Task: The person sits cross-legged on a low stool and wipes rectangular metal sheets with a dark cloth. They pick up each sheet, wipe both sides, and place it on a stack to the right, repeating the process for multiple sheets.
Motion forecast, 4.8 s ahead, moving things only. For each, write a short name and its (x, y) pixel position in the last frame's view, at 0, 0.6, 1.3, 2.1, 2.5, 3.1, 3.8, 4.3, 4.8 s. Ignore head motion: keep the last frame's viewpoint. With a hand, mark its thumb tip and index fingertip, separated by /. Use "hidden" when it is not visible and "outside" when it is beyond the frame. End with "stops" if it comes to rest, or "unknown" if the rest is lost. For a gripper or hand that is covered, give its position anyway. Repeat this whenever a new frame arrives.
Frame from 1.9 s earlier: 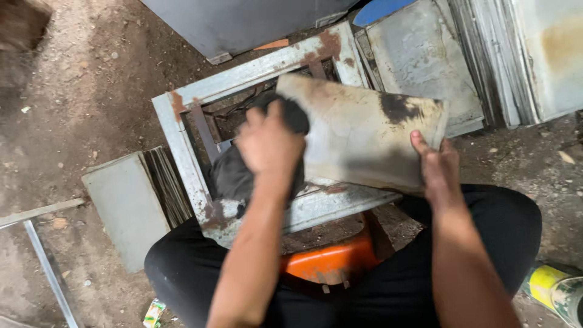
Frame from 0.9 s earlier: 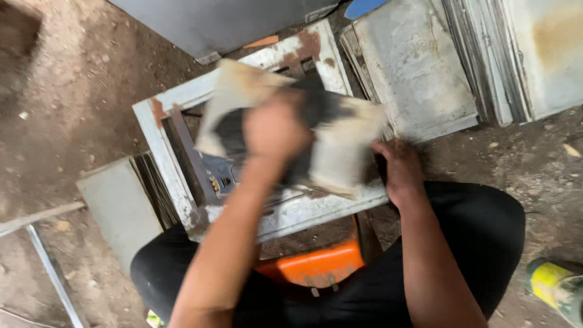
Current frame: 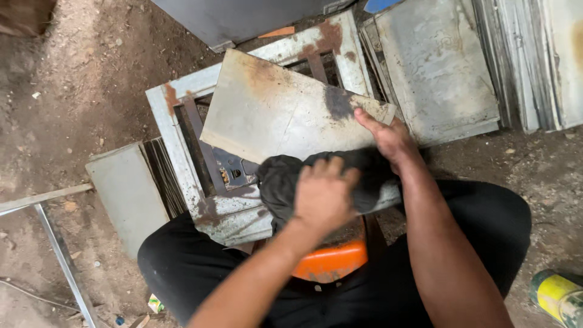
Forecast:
dark cloth: (314, 185) (300, 177) (323, 140) (221, 138) (323, 191) (319, 173) stops
metal sheet with black and rust stains: (293, 120) (294, 121) (292, 118) (301, 120) (316, 107) (163, 192) (114, 220) (121, 206) (131, 200)
left hand: (345, 198)/(348, 168) (311, 165)/(314, 145) (348, 138)/(355, 113) (239, 123)/(227, 97) (363, 201)/(366, 177) (187, 281)/(206, 231) (128, 257)/(135, 262) (135, 242)/(137, 272) unknown
right hand: (354, 112)/(369, 113) (350, 108)/(372, 105) (351, 156)/(369, 128) (355, 151)/(372, 118) (387, 115)/(403, 86) (196, 291)/(180, 278) (368, 132)/(370, 126) (403, 146)/(406, 143) outside

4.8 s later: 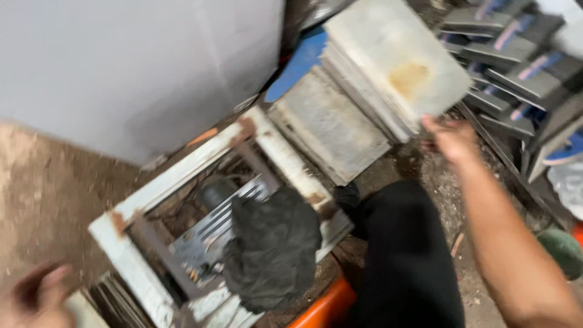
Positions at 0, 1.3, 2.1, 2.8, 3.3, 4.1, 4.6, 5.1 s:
dark cloth: (271, 248) (271, 248) (175, 296) (218, 231) (277, 198) (208, 196) (210, 201) (249, 256)
metal sheet with yellow-brown stain: (399, 62) (450, 60) (281, 202) (284, 204) (271, 209) (284, 211) (283, 210) (270, 212)
right hand: (425, 116)/(444, 122) (489, 109)/(490, 100) (330, 207)/(336, 191) (319, 186)/(322, 177) (316, 185)/(325, 187) (321, 184)/(328, 178) (323, 185)/(330, 181) (320, 181)/(324, 176)

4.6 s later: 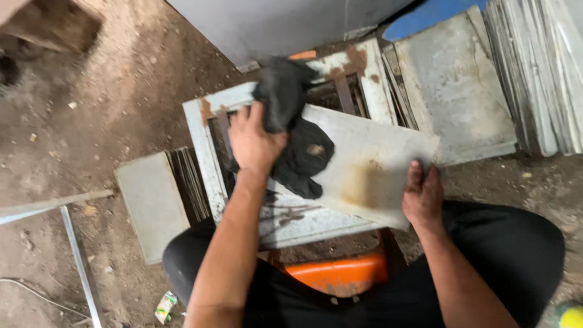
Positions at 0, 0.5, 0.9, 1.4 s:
dark cloth: (290, 128) (303, 197) (122, 199) (311, 173)
metal sheet with yellow-brown stain: (355, 166) (341, 162) (380, 141) (353, 160)
left hand: (287, 134)/(272, 111) (298, 217)/(294, 189) (123, 190)/(130, 173) (343, 191)/(344, 165)
right hand: (413, 160)/(422, 158) (411, 153)/(417, 150) (473, 138)/(472, 135) (409, 150)/(434, 149)

